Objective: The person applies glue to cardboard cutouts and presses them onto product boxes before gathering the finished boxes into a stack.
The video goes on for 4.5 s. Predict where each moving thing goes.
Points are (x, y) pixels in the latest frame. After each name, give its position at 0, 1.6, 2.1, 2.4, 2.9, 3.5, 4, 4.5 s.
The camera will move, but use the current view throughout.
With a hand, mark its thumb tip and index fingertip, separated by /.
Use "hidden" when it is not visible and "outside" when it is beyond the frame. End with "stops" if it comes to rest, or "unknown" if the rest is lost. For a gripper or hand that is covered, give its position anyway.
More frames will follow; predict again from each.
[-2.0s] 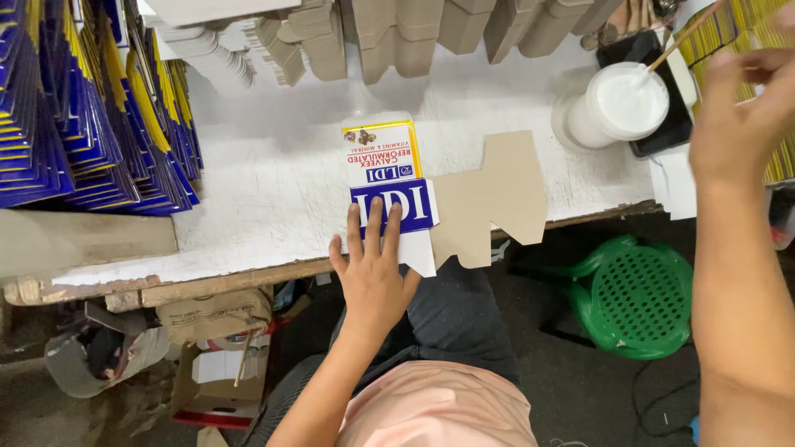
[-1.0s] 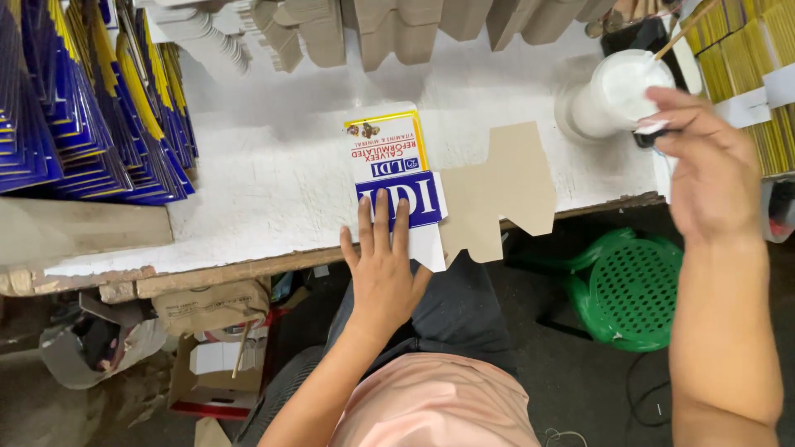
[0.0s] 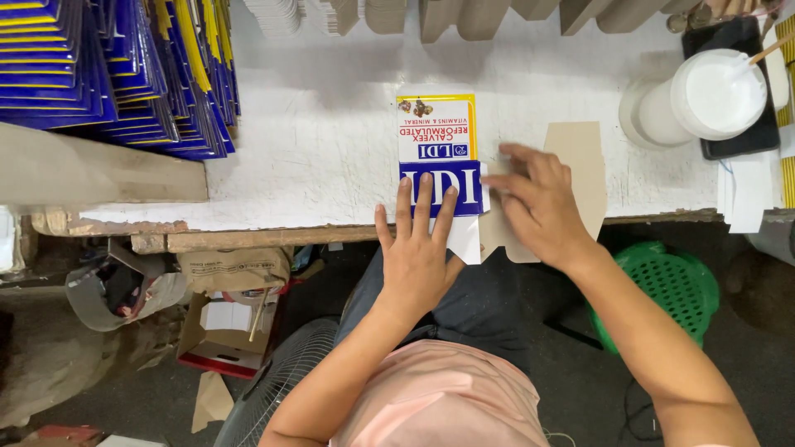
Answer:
printed LDI cardboard box blank: (487, 186) (478, 192) (473, 192) (469, 198) (504, 144) stops
printed LDI cardboard box blank: hidden hidden hidden hidden (477, 219) (508, 196) (490, 189) (496, 183)
left hand: (471, 251)/(453, 189) (495, 230)/(487, 188) (491, 226)/(482, 182) (487, 225)/(479, 182) (482, 227)/(474, 191) (454, 247)/(444, 181) (454, 247)/(438, 185) (453, 244)/(436, 182)
right hand: (509, 201)/(488, 180) (621, 34)/outside unknown

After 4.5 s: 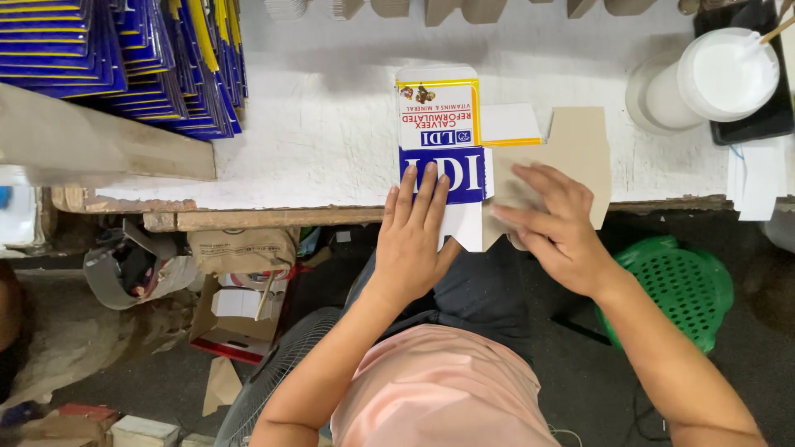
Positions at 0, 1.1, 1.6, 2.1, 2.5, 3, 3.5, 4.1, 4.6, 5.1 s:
printed LDI cardboard box blank: (491, 173) (473, 171) (476, 172) (470, 175) (511, 125) stops
printed LDI cardboard box blank: hidden hidden hidden hidden (453, 188) (473, 159) (521, 170) (523, 174) (497, 177) (493, 175)
left hand: (457, 238)/(440, 176) (505, 219)/(491, 167) (505, 218)/(493, 166) (502, 219)/(488, 168) (482, 213)/(483, 198) (410, 223)/(425, 211) (475, 244)/(451, 172) stops
right hand: (525, 226)/(503, 201) (512, 191)/(522, 143) unknown

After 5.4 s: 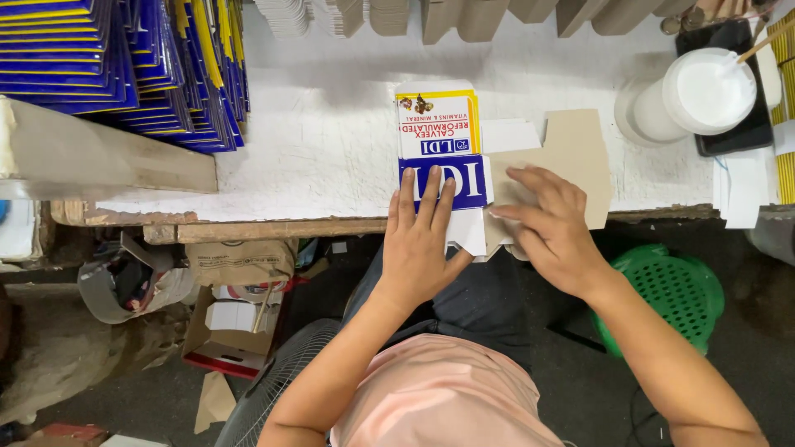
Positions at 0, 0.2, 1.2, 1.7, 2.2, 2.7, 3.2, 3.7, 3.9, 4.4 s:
printed LDI cardboard box blank: (489, 180) (492, 183) (472, 175) (473, 187) (469, 193) (484, 120) stops
printed LDI cardboard box blank: hidden hidden hidden hidden hidden (460, 174) (481, 183) stops
left hand: (470, 247)/(449, 180) (489, 264)/(447, 180) (500, 223)/(491, 173) (501, 223)/(490, 173) (504, 226)/(494, 176) (495, 238)/(482, 196) (458, 251)/(435, 177) (458, 250)/(437, 176) (459, 250)/(437, 175) (483, 271)/(434, 177)
right hand: (521, 232)/(496, 213) (585, 183)/(607, 139) (510, 191)/(526, 134) unknown

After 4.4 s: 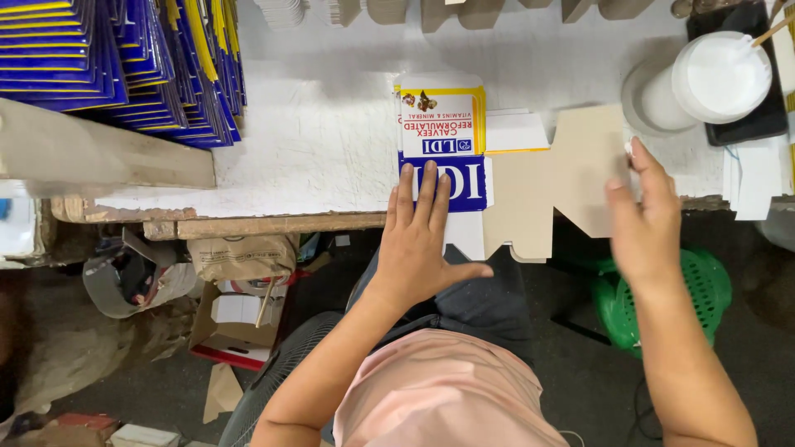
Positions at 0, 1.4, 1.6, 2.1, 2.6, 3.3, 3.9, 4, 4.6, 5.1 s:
printed LDI cardboard box blank: (492, 180) (477, 186) (484, 174) (511, 134) stops
printed LDI cardboard box blank: hidden hidden (495, 165) (479, 176) (509, 184) (508, 188) (494, 187) (493, 187) (491, 184) (487, 183)
left hand: (490, 272)/(440, 175) (502, 230)/(493, 174) (496, 224)/(488, 193) (471, 277)/(460, 213) (468, 248)/(448, 179) (466, 253)/(448, 182) (468, 250)/(448, 180) (469, 250)/(448, 179) (467, 250)/(448, 178) (477, 245)/(448, 179)

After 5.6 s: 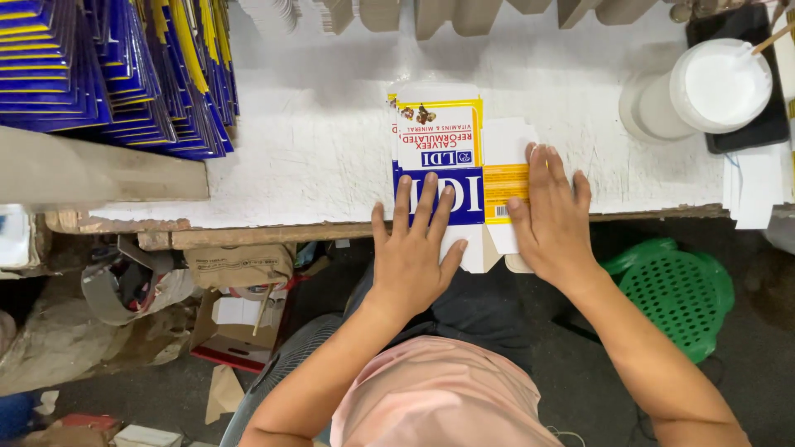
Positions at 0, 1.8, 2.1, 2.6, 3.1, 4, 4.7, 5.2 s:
printed LDI cardboard box blank: (479, 190) (471, 214) (497, 152) (497, 152) (497, 152) (497, 152) hidden hidden
printed LDI cardboard box blank: hidden hidden (478, 200) (494, 208) (487, 202) (488, 203) (477, 191) (482, 194)
left hand: (461, 243)/(446, 189) (499, 234)/(494, 182) (496, 229)/(486, 200) (452, 251)/(414, 181) (469, 257)/(446, 180) (487, 259)/(445, 180) (506, 231)/(495, 176) (510, 234)/(496, 174)
right hand: (515, 200)/(539, 149) (662, 72)/outside (542, 231)/(528, 183) (512, 229)/(530, 171) (515, 200)/(494, 167) (595, 213)/(603, 148) (564, 158)/(595, 87) unknown

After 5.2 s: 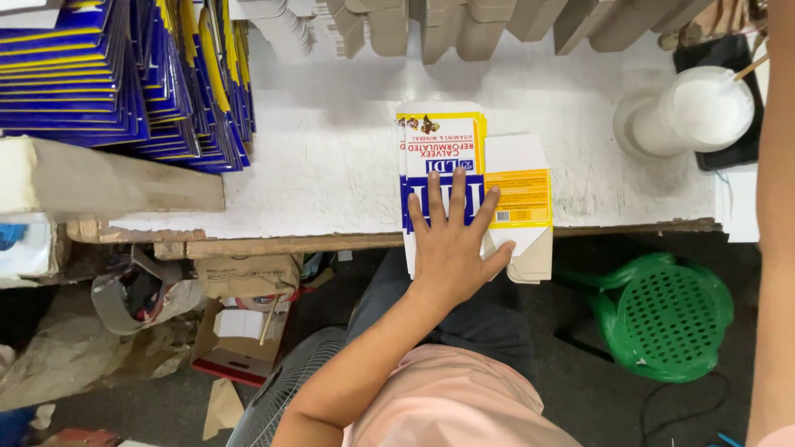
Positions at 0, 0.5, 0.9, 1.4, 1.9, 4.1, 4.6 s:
printed LDI cardboard box blank: (481, 196) (483, 214) (496, 159) (496, 159) (496, 159) hidden hidden
printed LDI cardboard box blank: hidden hidden (473, 204) (496, 203) (495, 209) (480, 205) (481, 148)
left hand: (508, 245)/(494, 188) (511, 247)/(495, 189) (498, 245)/(492, 226) (455, 274)/(447, 202) (464, 275)/(451, 209) (506, 254)/(499, 201) (503, 255)/(488, 236)

